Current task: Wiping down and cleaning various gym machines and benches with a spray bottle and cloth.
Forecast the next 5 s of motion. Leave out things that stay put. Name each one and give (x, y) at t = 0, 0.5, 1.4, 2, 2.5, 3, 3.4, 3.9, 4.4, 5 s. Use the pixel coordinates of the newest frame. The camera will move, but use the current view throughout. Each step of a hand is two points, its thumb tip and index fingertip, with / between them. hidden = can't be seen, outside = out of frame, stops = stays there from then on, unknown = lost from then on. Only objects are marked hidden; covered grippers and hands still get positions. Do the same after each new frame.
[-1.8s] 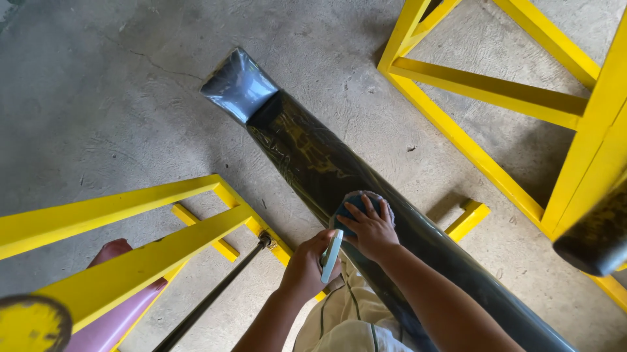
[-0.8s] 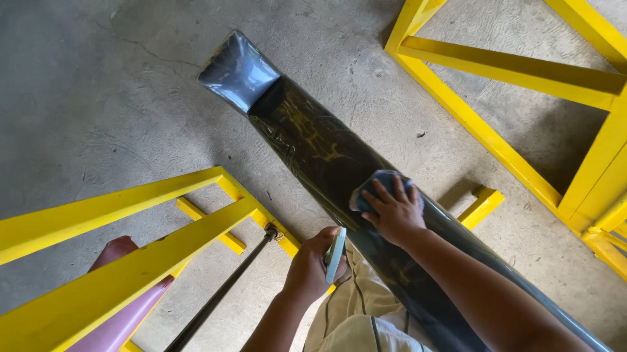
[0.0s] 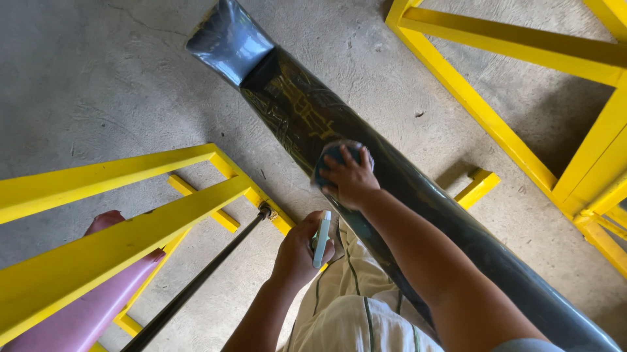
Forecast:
pale green spray bottle: (320, 242) (326, 250) (332, 253) (332, 255) (346, 254) (401, 279) (428, 298) (439, 286) (449, 303) (443, 318)
blue and grey cleaning cloth: (341, 162) (364, 223) (362, 183) (366, 194) (394, 155) (455, 267) (453, 275) (467, 260) (519, 342) outside
left hand: (332, 242)/(324, 215) (338, 249)/(330, 222) (346, 253)/(340, 224) (346, 255)/(338, 242) (359, 255)/(359, 227) (409, 285)/(423, 257) (432, 305)/(455, 277) (445, 295)/(467, 270) (451, 314)/(480, 293) (443, 329)/(471, 309)
right hand: (324, 190)/(321, 172) (360, 259)/(350, 243) (354, 215)/(345, 192) (353, 225)/(345, 204) (394, 142)/(388, 142) (438, 289)/(441, 259) (430, 289)/(438, 260) (428, 267)/(444, 245) (475, 336)/(505, 328) (447, 345)/(478, 336)

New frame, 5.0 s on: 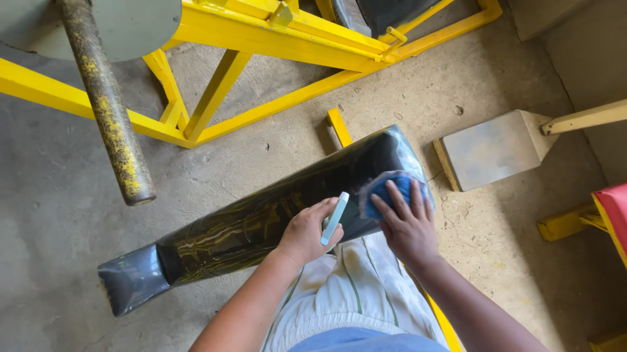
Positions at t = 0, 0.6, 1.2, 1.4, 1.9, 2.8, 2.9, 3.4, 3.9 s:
pale green spray bottle: (333, 222) (355, 224) (307, 227) (294, 224) (313, 233) (295, 242) (292, 243) (256, 245) (244, 274)
blue and grey cleaning cloth: (394, 194) (422, 194) (339, 161) (326, 188) (384, 207) (356, 156) (333, 166) (311, 220) (299, 205)
left hand: (340, 226)/(337, 197) (359, 230)/(351, 222) (315, 227)/(309, 203) (301, 222)/(295, 198) (317, 233)/(314, 212) (300, 241)/(296, 219) (297, 242)/(293, 221) (261, 244)/(255, 224) (246, 272)/(237, 258)
right hand: (379, 223)/(373, 197) (413, 205)/(421, 186) (313, 181)/(323, 164) (310, 220)/(304, 199) (363, 237)/(359, 211) (328, 178)/(331, 154) (312, 191)/(313, 169) (321, 256)/(301, 241) (305, 211)/(301, 201)

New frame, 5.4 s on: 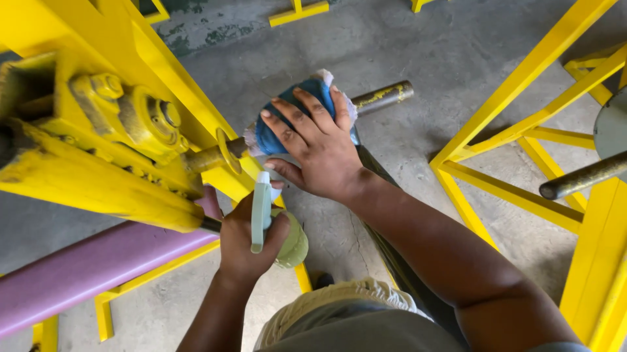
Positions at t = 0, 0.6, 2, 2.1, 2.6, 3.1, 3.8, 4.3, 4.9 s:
pale green spray bottle: (272, 225) (297, 235) (316, 238) (307, 242) (325, 238) (324, 253) (247, 286) (196, 306) (168, 335)
blue and grey cleaning cloth: (297, 115) (339, 121) (312, 152) (304, 155) (376, 127) (471, 115) (290, 183) (81, 199) (211, 259)
left hand: (283, 216)/(280, 186) (305, 222)/(296, 194) (324, 224)/(313, 202) (315, 229)/(301, 200) (334, 227)/(324, 202) (335, 242)/(322, 212) (248, 268)/(239, 259) (208, 302)/(202, 270) (179, 332)/(177, 294)
right hand: (269, 162)/(264, 114) (328, 163)/(314, 135) (315, 185)/(292, 154) (303, 188)/(274, 159) (367, 163)/(353, 128) (469, 118)/(494, 95) (303, 189)/(306, 135) (106, 236)/(58, 212) (233, 274)/(207, 271)

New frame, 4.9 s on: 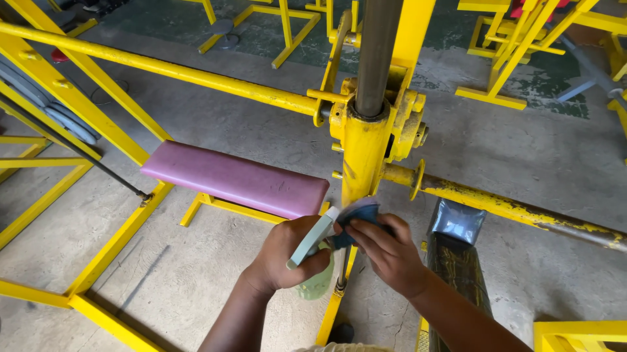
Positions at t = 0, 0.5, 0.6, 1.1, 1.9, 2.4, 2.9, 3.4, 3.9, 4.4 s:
pale green spray bottle: (313, 252) (307, 241) (301, 241) (315, 244) (300, 249) (303, 260) (273, 249) (200, 197) (122, 158) (111, 142)
blue and grey cleaning cloth: (355, 221) (347, 175) (351, 196) (392, 201) (379, 274) (388, 264) (333, 242) (287, 204) (220, 155) (186, 102)
left hand: (323, 257)/(335, 229) (317, 247)/(324, 219) (311, 245)/(320, 219) (324, 249)/(334, 222) (314, 253)/(327, 228) (322, 266)/(332, 237) (287, 254)/(302, 222) (212, 200)/(228, 174) (128, 165)/(149, 138) (112, 152)/(137, 122)
right hand: (360, 244)/(350, 228) (335, 200)/(334, 181) (342, 219)/(338, 203) (382, 218)/(389, 202) (384, 275)/(386, 250) (397, 250)/(379, 235) (343, 227)/(327, 225) (296, 198)/(290, 191) (241, 143)/(220, 132) (195, 96)/(204, 70)

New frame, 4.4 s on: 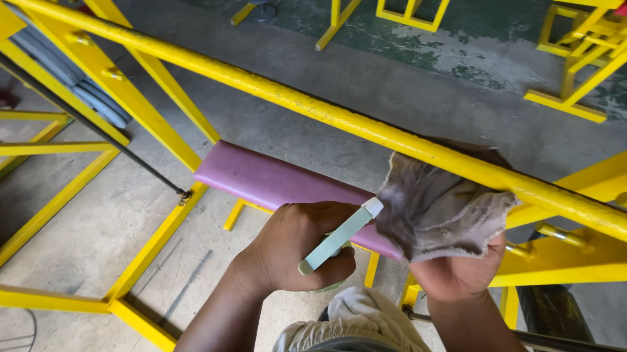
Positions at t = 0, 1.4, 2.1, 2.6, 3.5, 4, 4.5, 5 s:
pale green spray bottle: (333, 245) (344, 243) (471, 250) (405, 249) (448, 242) (457, 246) (449, 245) (392, 216)
blue and grey cleaning cloth: (443, 205) (486, 173) outside (519, 184) outside (619, 189) (625, 203) (552, 181)
left hand: (340, 262)/(363, 219) (360, 258)/(387, 224) (496, 258)/(486, 243) (421, 259)/(440, 233) (459, 253)/(505, 218) (474, 258)/(505, 230) (467, 254)/(485, 220) (407, 219)/(423, 181)
right hand: (499, 223)/(460, 158) (449, 185)/(437, 162) outside (469, 191)/(492, 155) (621, 218)/outside (559, 204)/(623, 175) (562, 220)/(613, 184) (511, 186)/(517, 147)

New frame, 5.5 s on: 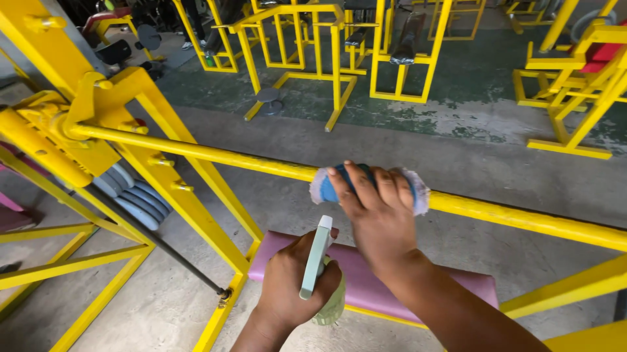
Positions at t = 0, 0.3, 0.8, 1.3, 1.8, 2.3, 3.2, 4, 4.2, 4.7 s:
pale green spray bottle: (319, 271) (314, 268) (340, 267) (351, 268) (306, 277) (239, 269) (251, 249) (268, 236) (254, 228) (225, 219)
blue and grey cleaning cloth: (368, 188) (363, 186) (447, 208) (469, 208) (384, 188) (279, 169) (307, 177) (329, 163) (328, 171) (274, 171)
left hand: (331, 267)/(332, 237) (325, 265)/(328, 236) (352, 264)/(353, 233) (356, 263)/(354, 230) (309, 270)/(306, 237) (246, 261)/(244, 226) (256, 244)/(257, 211) (274, 230)/(273, 201) (263, 221)/(264, 197) (234, 213)/(241, 191)
right hand: (354, 201)/(333, 171) (349, 198)/(326, 169) (423, 228)/(413, 191) (436, 220)/(427, 183) (361, 193)/(344, 167) (256, 185)/(238, 152) (295, 197)/(277, 166) (306, 180)/(296, 146) (305, 187)/(297, 150) (256, 191)/(244, 150)

